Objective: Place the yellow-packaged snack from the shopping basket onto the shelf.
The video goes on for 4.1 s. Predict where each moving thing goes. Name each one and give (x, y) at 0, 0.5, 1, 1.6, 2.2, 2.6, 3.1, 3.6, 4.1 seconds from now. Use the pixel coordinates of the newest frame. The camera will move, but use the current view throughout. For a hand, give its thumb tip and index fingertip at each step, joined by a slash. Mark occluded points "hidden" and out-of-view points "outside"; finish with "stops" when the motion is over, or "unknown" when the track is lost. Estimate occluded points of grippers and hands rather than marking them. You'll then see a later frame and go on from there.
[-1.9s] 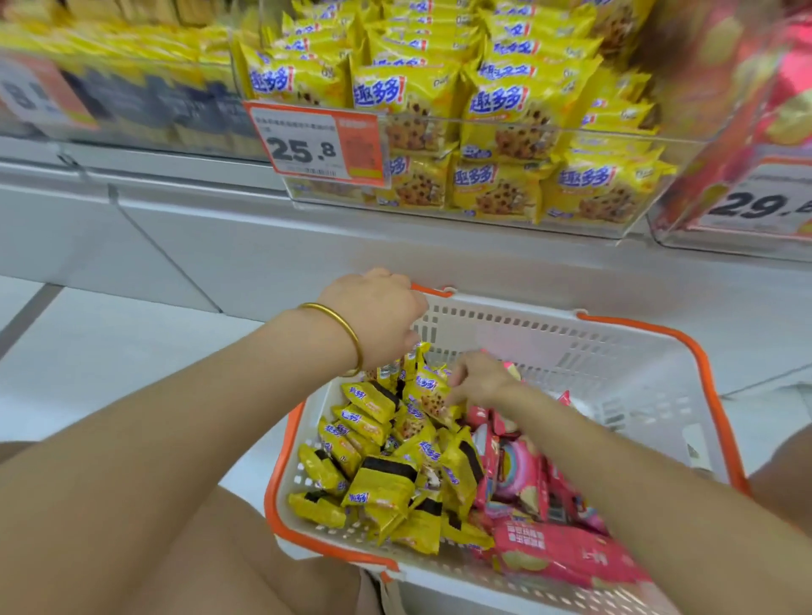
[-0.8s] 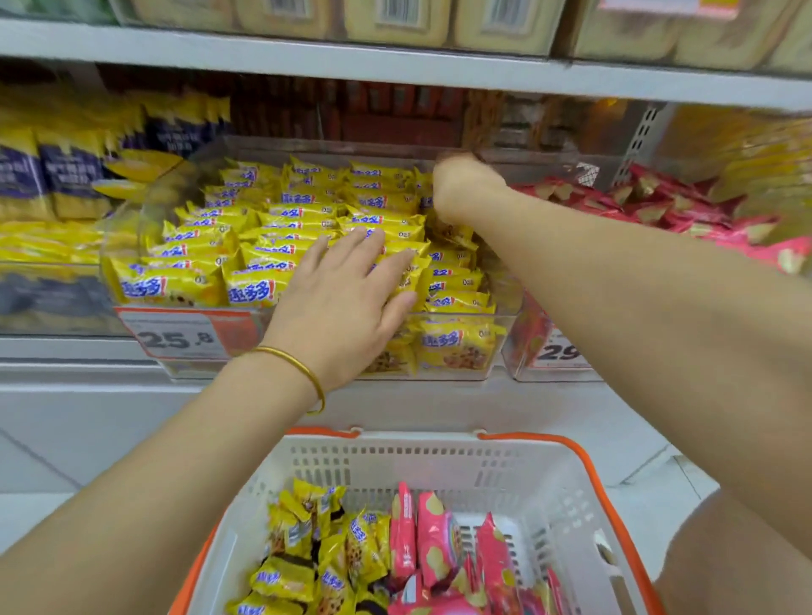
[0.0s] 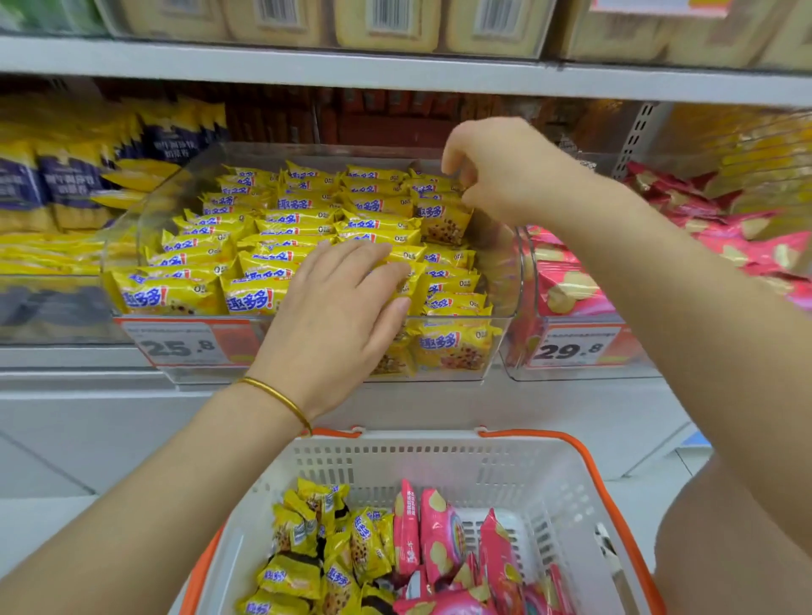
yellow cookie packet: (370, 543) (370, 543) (376, 568) (434, 444) (435, 221) (440, 228) (453, 228) stops
yellow cookie packet: hidden hidden hidden outside outside outside outside outside (362, 556)
left hand: (407, 297)/(404, 276) (352, 512)/(337, 504) (357, 504)/(357, 483) (423, 420)/(417, 422) (420, 316)/(412, 265) (416, 318)/(411, 268) (367, 400)/(380, 356) (292, 576)/(289, 556) (358, 505)/(349, 465)
right hand: (478, 179)/(451, 163) (387, 557)/(387, 545) (366, 598)/(373, 560) (436, 465)/(433, 438) (449, 211)/(441, 195) (455, 207)/(444, 197) (427, 352)/(415, 340) outside/(369, 599) (363, 558)/(376, 527)

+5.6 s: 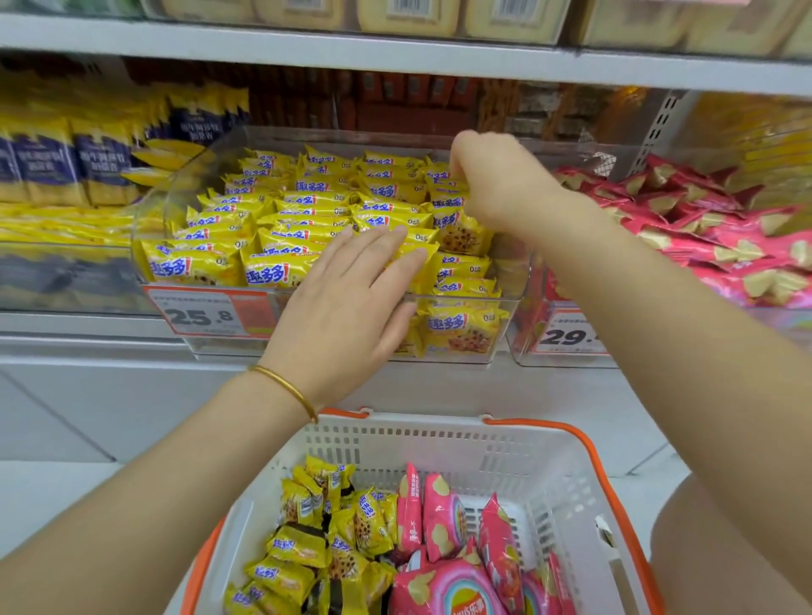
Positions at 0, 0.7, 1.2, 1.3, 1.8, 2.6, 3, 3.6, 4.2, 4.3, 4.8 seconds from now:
yellow cookie packet: hidden (337, 597) (374, 508) (384, 488) (439, 387) (463, 238) (455, 232) (466, 242) stops
yellow cookie packet: hidden hidden (346, 577) (346, 577) (346, 577) (346, 577) (346, 577) (346, 577) (365, 526) (370, 490) (477, 358)
left hand: (412, 299)/(412, 258) (320, 524)/(307, 525) (354, 507)/(354, 466) (372, 504)/(363, 465) (431, 400)/(419, 382) (428, 311)/(425, 265) (419, 317)/(422, 275) (300, 503)/(294, 493) (336, 484)/(337, 443) (368, 472)/(357, 418) (470, 320)/(463, 272)
right hand: (482, 188)/(462, 169) outside/(357, 573) (378, 484)/(368, 527) (391, 466)/(372, 520) (437, 398)/(433, 376) (464, 223)/(447, 193) (466, 222)/(461, 203) (365, 549)/(367, 528) (377, 540)/(376, 504) (384, 512)/(380, 471) (467, 354)/(477, 334)

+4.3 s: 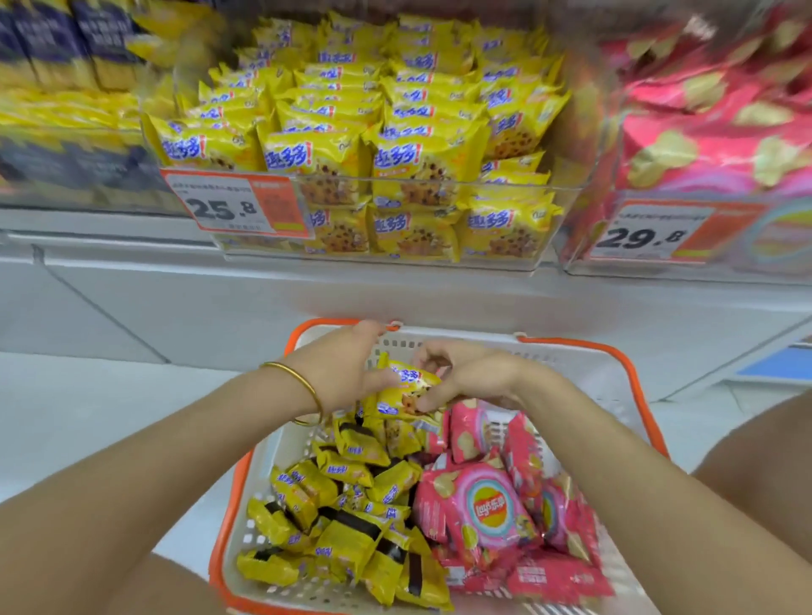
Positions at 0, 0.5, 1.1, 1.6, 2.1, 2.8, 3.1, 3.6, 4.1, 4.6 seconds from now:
yellow cookie packet: (403, 389) (530, 248) (534, 107) (521, 136) (522, 132) (517, 141) (517, 141) (517, 141) (517, 141) hidden
yellow cookie packet: (402, 437) (402, 437) (402, 437) (402, 437) (402, 437) (402, 437) (396, 420) (411, 399) (591, 107) (525, 141)
left hand: (401, 373)/(390, 323) (524, 206)/(519, 147) (474, 193)/(468, 151) (476, 187)/(466, 151) (470, 209)/(474, 168) (340, 415)/(323, 412) (337, 409)/(322, 407) (372, 366)/(375, 337) (459, 194)/(467, 129) (461, 193)/(463, 121)
right hand: (416, 410)/(412, 373) (517, 246)/(531, 223) (535, 89)/(537, 63) (513, 123)/(510, 81) (561, 61)/(522, 29) (436, 429)/(425, 426) (395, 434)/(383, 408) (401, 390)/(417, 358) (558, 107)/(576, 70) (498, 152)/(486, 90)

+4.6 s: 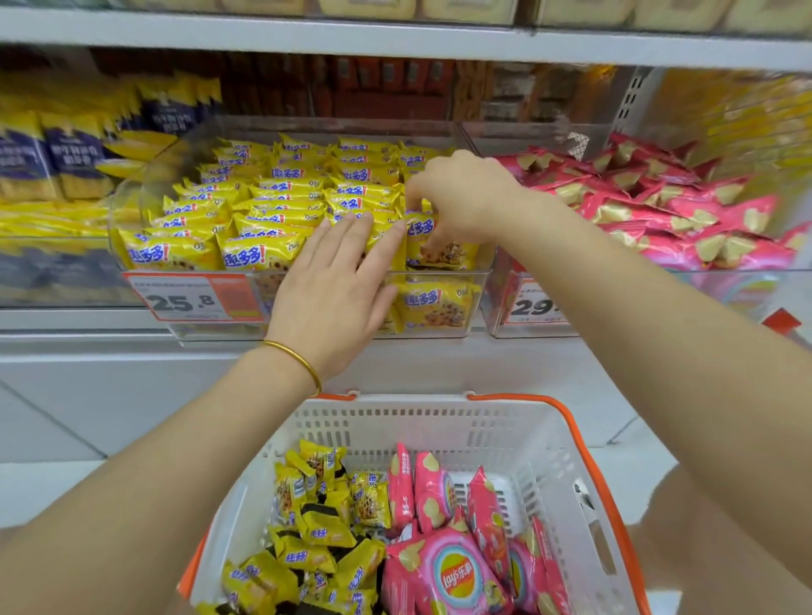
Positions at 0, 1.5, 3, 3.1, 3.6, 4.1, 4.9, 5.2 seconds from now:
yellow cookie packet: (359, 564) (360, 531) (432, 251) (435, 249) (444, 254) stops
yellow cookie packet: hidden hidden (361, 578) (361, 578) (361, 578) (314, 605) (460, 405) (430, 340)
left hand: (392, 282)/(389, 226) (324, 450)/(327, 422) (382, 304)/(387, 258) (378, 306)/(388, 263) (325, 448)/(317, 439) (321, 469)/(326, 448) (445, 387)/(440, 380) (402, 303)/(401, 284)
right hand: (421, 247)/(407, 201) (366, 523)/(375, 523) (450, 248)/(423, 224) (465, 238)/(433, 221) (368, 515)/(363, 505) (317, 598)/(320, 580) (459, 406)/(458, 382) (429, 355)/(430, 323)

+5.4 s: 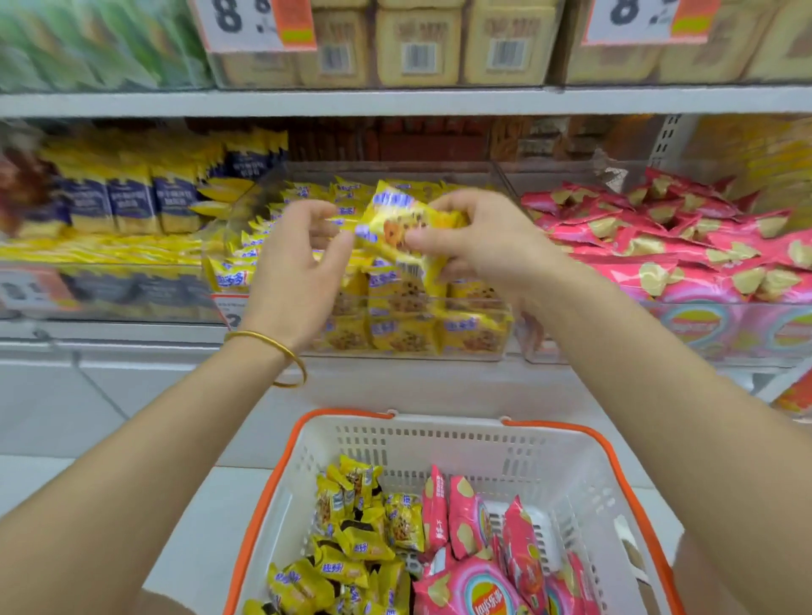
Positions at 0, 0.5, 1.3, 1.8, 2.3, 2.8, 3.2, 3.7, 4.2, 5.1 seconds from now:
yellow cookie packet: (406, 232) (309, 163) (300, 163) (304, 169) (304, 169) (304, 169) (304, 169) hidden hidden hidden
yellow cookie packet: hidden hidden hidden (337, 491) (338, 475) (352, 459) (320, 361) (301, 157) (295, 173) hidden
left hand: (346, 230)/(338, 207) (301, 242)/(311, 231) (296, 260)/(300, 244) (280, 426)/(280, 421) (278, 440)/(280, 446) (311, 429)/(313, 405) (325, 348)/(322, 320) (262, 239)/(271, 233) (267, 246)/(271, 245) (303, 437)/(303, 423)
right hand: (403, 240)/(417, 217) (311, 162)/(315, 139) (333, 176)/(320, 150) (356, 438)/(344, 436) (350, 470)/(355, 464) (370, 447)/(378, 451) (323, 346)/(322, 307) (302, 159)/(313, 136) (301, 172)/(303, 148) (350, 486)/(356, 465)

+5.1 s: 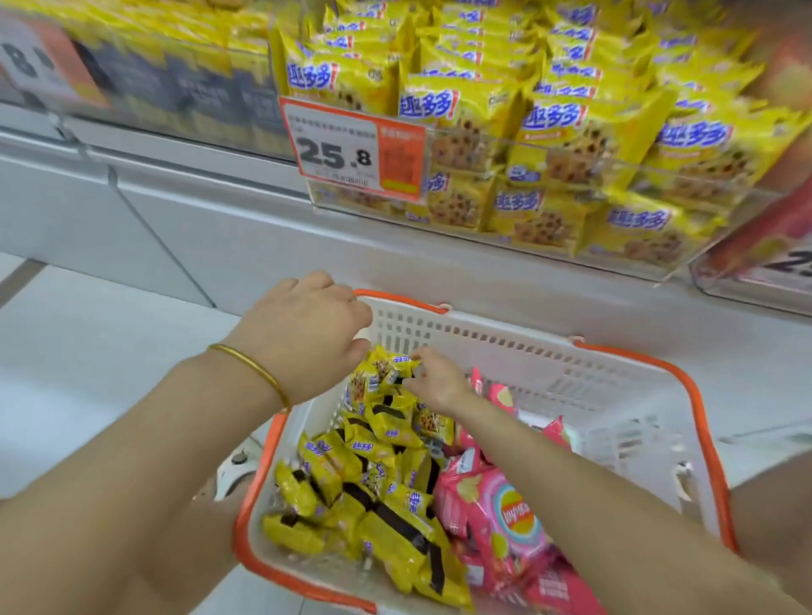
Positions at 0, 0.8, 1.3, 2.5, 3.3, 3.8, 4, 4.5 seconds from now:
yellow cookie packet: (396, 372) (428, 329) outside outside outside outside outside hidden
yellow cookie packet: hidden hidden hidden hidden (372, 364) (437, 312) (455, 201) outside
left hand: (381, 328)/(376, 309) (417, 330)/(414, 300) (351, 36)/outside (398, 251)/(395, 229) (358, 331)/(358, 309) (422, 320)/(428, 297) (426, 190)/(425, 136) (347, 47)/(346, 22)
right hand: (405, 379)/(411, 359) (454, 342)/(463, 339) outside (454, 95)/(428, 61) (368, 363)/(378, 359) (446, 300)/(446, 267) (444, 196)/(453, 142) outside

